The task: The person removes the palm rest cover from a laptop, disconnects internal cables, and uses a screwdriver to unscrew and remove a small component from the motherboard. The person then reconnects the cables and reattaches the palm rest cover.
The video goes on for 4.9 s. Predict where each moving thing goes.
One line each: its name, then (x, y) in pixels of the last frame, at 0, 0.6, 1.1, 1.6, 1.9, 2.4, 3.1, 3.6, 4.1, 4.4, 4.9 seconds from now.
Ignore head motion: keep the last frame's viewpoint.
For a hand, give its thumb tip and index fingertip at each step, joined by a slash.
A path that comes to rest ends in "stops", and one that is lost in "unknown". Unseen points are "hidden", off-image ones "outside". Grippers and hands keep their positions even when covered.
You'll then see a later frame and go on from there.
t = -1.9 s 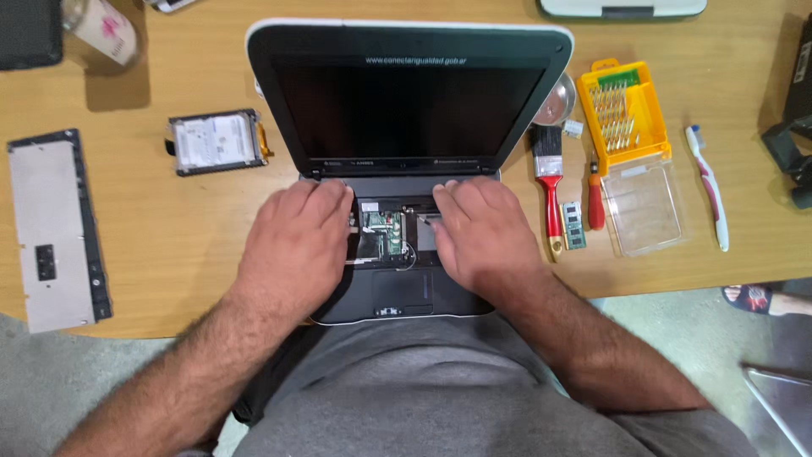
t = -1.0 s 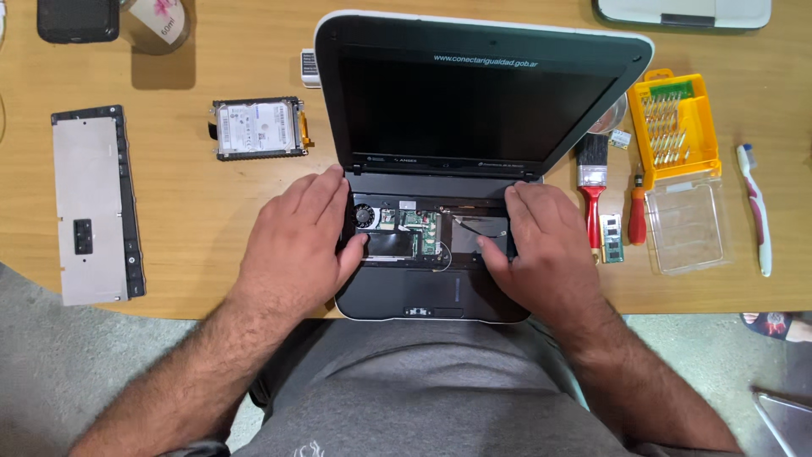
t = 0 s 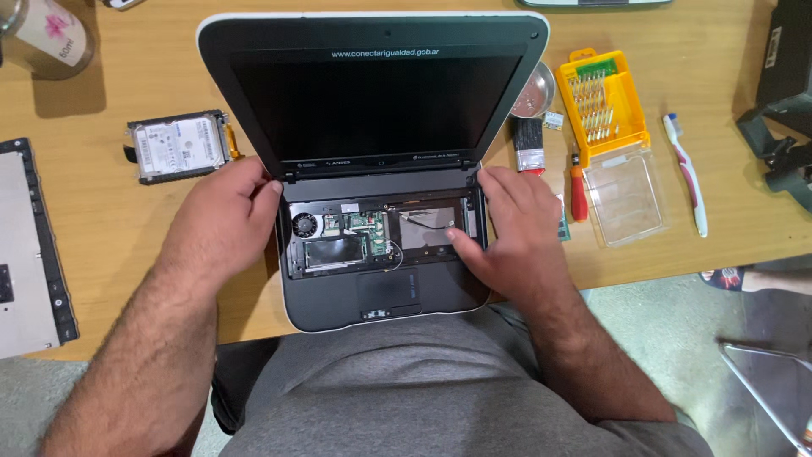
left hand: (277, 188)/(275, 191) (293, 195)/(276, 194) (294, 195)/(276, 187) (295, 196)/(274, 183) (290, 194)/(280, 183) (287, 194)/(280, 180) (289, 195)/(277, 182) (283, 189)/(276, 193) stops
right hand: (448, 227)/(479, 173) (413, 230)/(427, 179) (362, 250)/(361, 185) (337, 257)/(331, 200) (348, 249)/(342, 191) (330, 252)/(319, 194) (308, 257)/(300, 194) (337, 248)/(340, 189) (411, 224)/(417, 172) (421, 222)/(435, 171) (387, 240)/(391, 182)

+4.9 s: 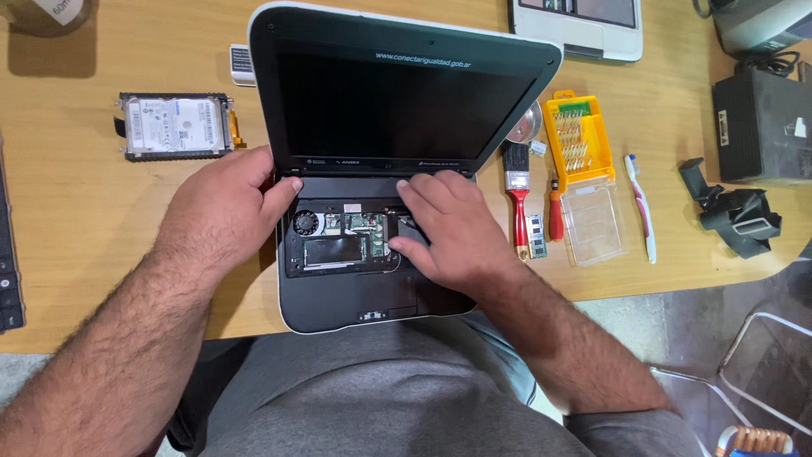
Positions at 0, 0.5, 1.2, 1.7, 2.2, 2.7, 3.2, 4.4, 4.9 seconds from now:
left hand: (294, 179)/(281, 181) (294, 179)/(284, 182) (304, 175)/(286, 179) (327, 208)/(307, 203) (331, 217)/(332, 211) (339, 204)/(336, 206) (347, 216)/(339, 201) (355, 331)/(351, 269) (356, 326)/(351, 266)
right hand: (391, 241)/(398, 186) (333, 244)/(332, 187) (326, 243)/(334, 179) (331, 242)/(338, 180) (342, 237)/(339, 180) (347, 240)/(343, 185) (381, 263)/(381, 216) (424, 329)/(415, 253) (428, 321)/(419, 258)

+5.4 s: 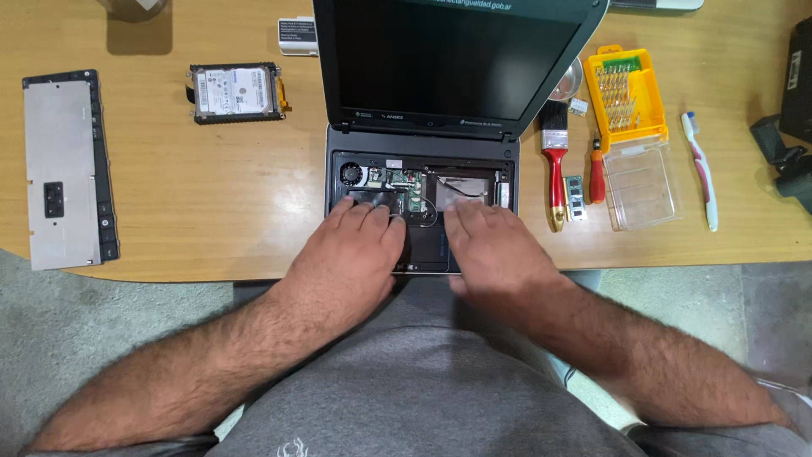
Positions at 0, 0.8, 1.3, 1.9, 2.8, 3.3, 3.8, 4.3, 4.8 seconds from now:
black laptop palm rest cover: (421, 207) (420, 210) (419, 210) (417, 213) (422, 225) (442, 254) (644, 203) (721, 164) (720, 152)
left hand: (388, 272)/(398, 223) (384, 275)/(391, 212) (383, 275)/(393, 212) (365, 286)/(382, 229) (380, 214)/(387, 163) (307, 175)/(339, 152) (400, 223)/(400, 166) (410, 219)/(400, 163) (413, 220)/(398, 158)
right hand: (454, 274)/(446, 217) (450, 283)/(451, 220) (453, 277)/(444, 217) (457, 279)/(448, 225) (468, 302)/(446, 227) (510, 325)/(473, 245) (654, 191)/(579, 217) (701, 298)/(625, 228) (694, 290)/(591, 247)

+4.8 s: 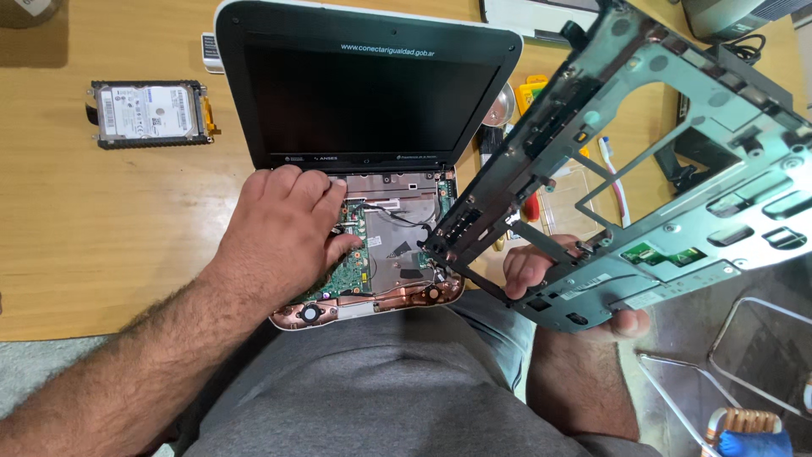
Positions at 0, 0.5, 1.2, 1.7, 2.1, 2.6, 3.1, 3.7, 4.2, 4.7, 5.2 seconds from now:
black laptop palm rest cover: (634, 190) (624, 190) (544, 216) (534, 220) (523, 219) (572, 198) (591, 195) (379, 334) (358, 342) (533, 250) (517, 259)
left hand: (358, 247)/(339, 185) (357, 244)/(337, 190) (435, 207)/(437, 149) (444, 181)/(412, 188) (435, 182)/(408, 182) (421, 242)/(429, 226) (429, 253)/(412, 239) (429, 221)/(446, 200) (421, 218)/(437, 197) (275, 218)/(297, 202) (286, 217)/(289, 214)
right hand: (620, 316)/(530, 276) (612, 318)/(530, 275) (580, 314)/(510, 274) (574, 314)/(493, 276) (567, 316)/(493, 279) (598, 310)/(540, 261) (595, 321)/(512, 295) (477, 428)/(423, 316) (477, 445)/(416, 334) (539, 337)/(545, 270) (534, 338)/(533, 273)

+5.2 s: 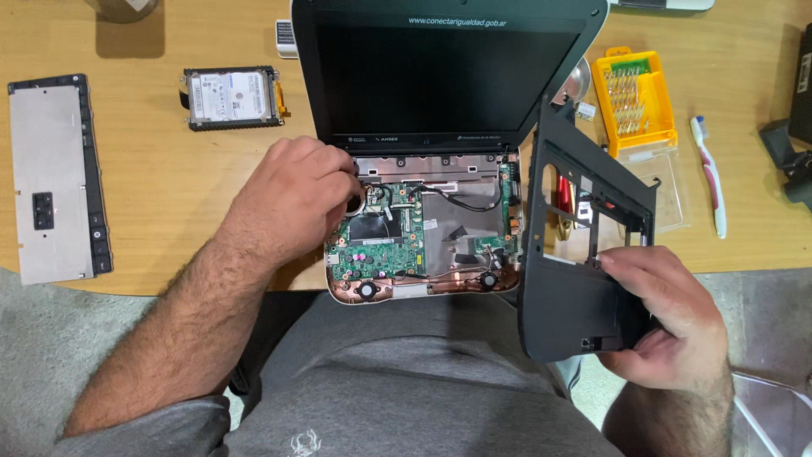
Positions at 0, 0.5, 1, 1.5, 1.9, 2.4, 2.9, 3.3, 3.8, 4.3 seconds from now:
black laptop palm rest cover: (586, 246) (575, 248) (568, 248) (564, 245) (559, 248) (527, 258) (511, 254) (496, 261) (477, 266) (451, 244)
left hand: (348, 195)/(351, 192) (350, 213)/(377, 184) (347, 209)/(387, 175) (356, 210)/(383, 188) (358, 223)/(383, 191) (353, 213)/(368, 198) (353, 216)/(355, 187) (369, 202)/(370, 197) (357, 215)/(396, 211) (367, 218)/(376, 225)
right hand: (600, 333)/(604, 262) (590, 333)/(593, 262) (583, 339)/(585, 260) (579, 330)/(580, 255) (579, 336)/(577, 258) (560, 348)/(549, 264) (546, 336)/(535, 263) (529, 341)/(518, 270) (513, 335)/(502, 269) (477, 323)/(472, 258)

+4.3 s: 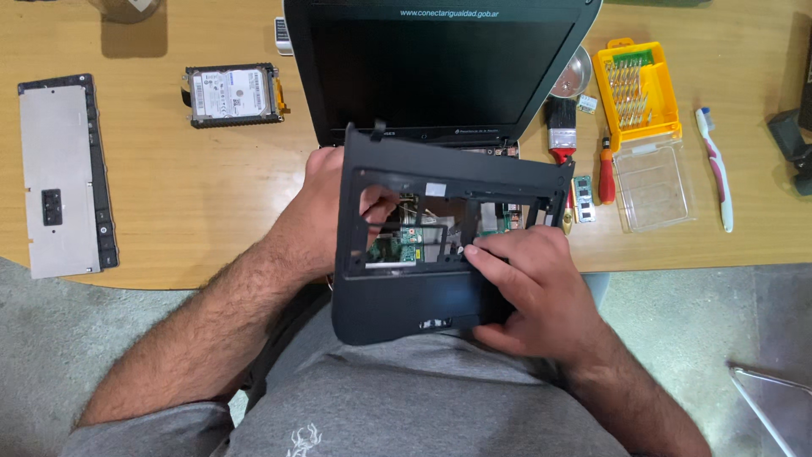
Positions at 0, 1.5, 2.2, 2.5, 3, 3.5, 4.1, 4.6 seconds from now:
black laptop palm rest cover: (447, 239) (412, 245) (421, 239) stops
left hand: (363, 214)/(371, 221) (331, 191)/(323, 151) (342, 190)/(341, 157) (356, 192)/(350, 168) (402, 212)/(406, 171) (398, 203)/(405, 168) (400, 197)/(387, 178) (381, 202)/(382, 172)
right hand: (473, 318)/(466, 252) (447, 312)/(414, 239) (454, 304)/(419, 242) (448, 316)/(419, 247) (438, 313)/(424, 244) (439, 307)/(428, 240) (433, 276)/(427, 228) (441, 261)/(435, 202)

